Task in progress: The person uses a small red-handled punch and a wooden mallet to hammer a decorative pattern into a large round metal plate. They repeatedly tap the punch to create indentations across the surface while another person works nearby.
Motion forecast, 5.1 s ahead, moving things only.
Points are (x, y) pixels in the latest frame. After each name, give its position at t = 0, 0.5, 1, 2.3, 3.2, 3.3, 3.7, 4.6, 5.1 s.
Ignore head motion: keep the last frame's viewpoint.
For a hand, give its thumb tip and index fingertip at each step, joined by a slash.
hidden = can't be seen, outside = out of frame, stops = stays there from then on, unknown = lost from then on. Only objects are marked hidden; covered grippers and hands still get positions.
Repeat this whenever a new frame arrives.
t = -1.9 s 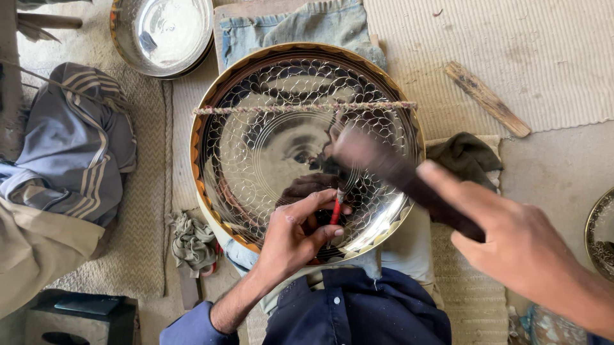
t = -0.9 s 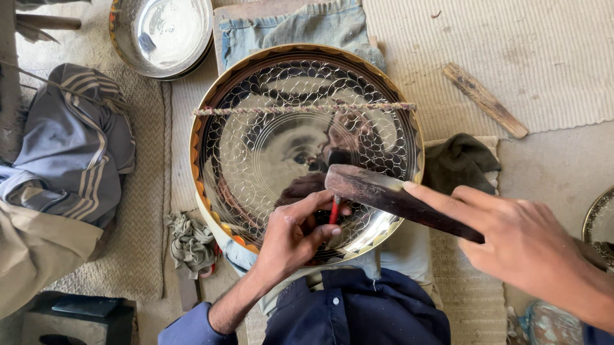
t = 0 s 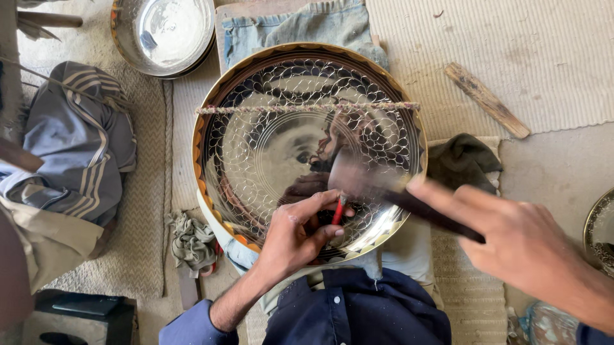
dark wooden mallet: (405, 198) (405, 195) (404, 204) (453, 201) (537, 230) (544, 268) (443, 204) (466, 191) (490, 175)
red-handled punch: (339, 211) (341, 212) (334, 207) (320, 198) (353, 222) (353, 220) (354, 223) (355, 221) (358, 220)
left hand: (339, 235)/(339, 196) (340, 237)/(342, 198) (340, 232)/(341, 194) (329, 215)/(329, 186) (350, 243)/(362, 203) (350, 243)/(361, 201) (352, 245)/(362, 205) stops
right hand: (471, 242)/(428, 194) (458, 236)/(425, 179) (460, 244)/(426, 184) (432, 236)/(459, 195) (456, 257)/(487, 244) (474, 264)/(516, 247) (437, 250)/(463, 190) (445, 235)/(464, 183) (449, 229)/(490, 167)

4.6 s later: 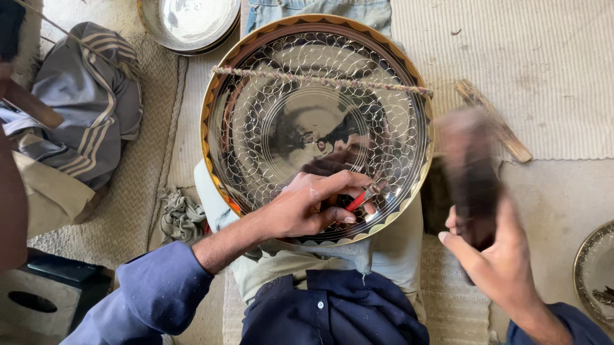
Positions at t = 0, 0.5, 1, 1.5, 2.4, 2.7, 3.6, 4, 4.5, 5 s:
dark wooden mallet: (472, 187) (499, 169) (464, 177) (434, 206) (468, 217) (525, 222) (464, 164) (432, 178) (438, 176) (424, 188)
red-handled punch: (359, 200) (362, 199) (363, 198) (359, 202) (356, 192) (351, 192) (353, 193) (354, 195) (349, 186) (350, 189)
left hand: (354, 223)/(370, 181) (355, 221)/(372, 182) (356, 220)/(374, 181) (355, 220)/(372, 185) (350, 212)/(363, 172) (346, 212)/(357, 172) (350, 214)/(357, 178) (351, 213)/(363, 177) (350, 204)/(355, 168) (352, 205)/(359, 170)
right hand: (446, 230)/(471, 178) (452, 222)/(499, 162) (455, 215)/(481, 162) (459, 225)/(441, 184) (409, 230)/(430, 216) (449, 229)/(481, 214) (440, 216)/(467, 153) (448, 219)/(456, 156) (446, 210)/(465, 157) (452, 216)/(444, 165)

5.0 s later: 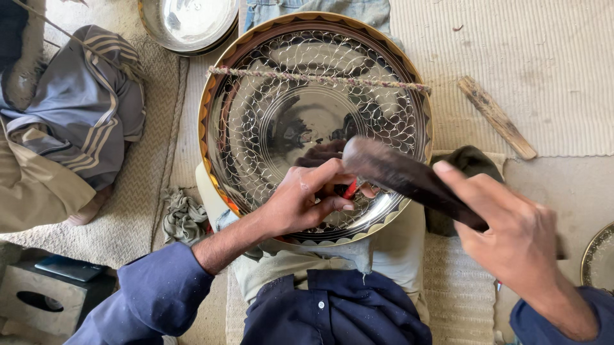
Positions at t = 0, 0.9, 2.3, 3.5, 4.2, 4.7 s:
dark wooden mallet: (427, 187) (424, 174) (459, 149) (515, 189) (448, 163) (434, 178)
right hand: (456, 215)/(447, 163) (455, 214)/(447, 157) (452, 207)/(471, 137) (444, 227)/(486, 199) (458, 210)/(474, 155) (476, 210)/(466, 153)

